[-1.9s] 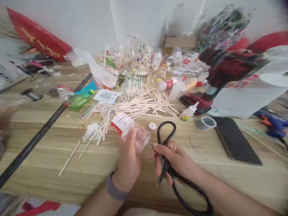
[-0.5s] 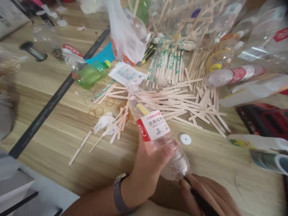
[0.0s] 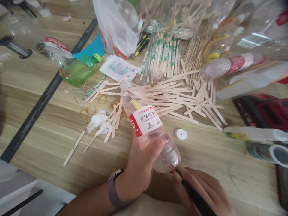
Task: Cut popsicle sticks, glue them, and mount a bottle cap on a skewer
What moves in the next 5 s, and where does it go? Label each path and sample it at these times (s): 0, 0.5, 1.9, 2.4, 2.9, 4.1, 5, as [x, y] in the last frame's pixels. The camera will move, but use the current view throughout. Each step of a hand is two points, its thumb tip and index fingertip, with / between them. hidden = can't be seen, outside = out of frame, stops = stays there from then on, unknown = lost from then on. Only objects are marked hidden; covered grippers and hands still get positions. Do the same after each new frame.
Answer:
clear plastic bottle with red and white label: [148, 124] [154, 117] [156, 128] [155, 127] hidden hidden [154, 131]
large black scissors: [189, 189] [204, 195] [205, 199] [201, 197] [189, 182] [186, 178] [197, 193]
left hand: [164, 137]/[158, 128] [178, 136]/[166, 122] [181, 132]/[169, 129] [178, 133]/[170, 131] unknown
right hand: [178, 177]/[167, 164] [183, 174]/[173, 167] [189, 165]/[174, 182] [191, 165]/[167, 176] [189, 174]/[178, 165] [183, 173]/[181, 176] [195, 188]/[184, 179]

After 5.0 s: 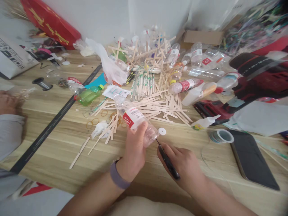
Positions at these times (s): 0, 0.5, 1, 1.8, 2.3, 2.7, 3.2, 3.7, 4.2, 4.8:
clear plastic bottle with red and white label: [136, 120] [136, 118] [135, 117] [136, 116] [134, 116] [137, 117] [134, 113] stops
large black scissors: [166, 156] [166, 155] [166, 155] [167, 157] [168, 155] [174, 159] [168, 152] [171, 155] [172, 156] [170, 157]
left hand: [148, 120]/[143, 122] [147, 118]/[142, 119] [147, 118]/[142, 118] [147, 117]/[142, 117] [145, 115]/[143, 117] [150, 117]/[144, 117] [146, 113]/[142, 112] [145, 112]/[143, 112] [144, 111]/[144, 114] [146, 113]/[141, 112]
right hand: [161, 149]/[161, 154] [158, 148]/[159, 150] [158, 146]/[159, 154] [159, 143]/[156, 156] [157, 139]/[155, 156] [162, 148]/[158, 147] [159, 138]/[158, 151] [161, 135]/[154, 151] [158, 132]/[151, 150] [159, 143]/[157, 146]

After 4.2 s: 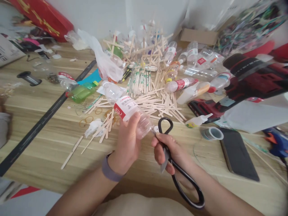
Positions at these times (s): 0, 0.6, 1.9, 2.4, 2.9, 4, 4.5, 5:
large black scissors: [166, 154] [165, 155] [166, 155] [164, 154] [161, 152] [157, 148] [163, 151] [159, 142]
right hand: [154, 131]/[146, 148] [154, 141]/[152, 145] [154, 134]/[146, 152] [153, 133]/[145, 150] [153, 135]/[147, 149] [151, 141]/[152, 146] [154, 137]/[149, 148] [155, 139]/[152, 145]

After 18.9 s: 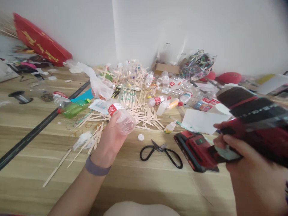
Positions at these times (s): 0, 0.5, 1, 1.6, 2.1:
clear plastic bottle with red and white label: [119, 115] [122, 123] [127, 126] [130, 127] [129, 128]
red and black cordless drill: hidden [202, 101] [190, 105] [186, 104] [186, 104]
left hand: [121, 113]/[123, 111] [123, 122]/[125, 118] [128, 127]/[131, 123] [133, 126]/[136, 124] [138, 126]/[139, 126]

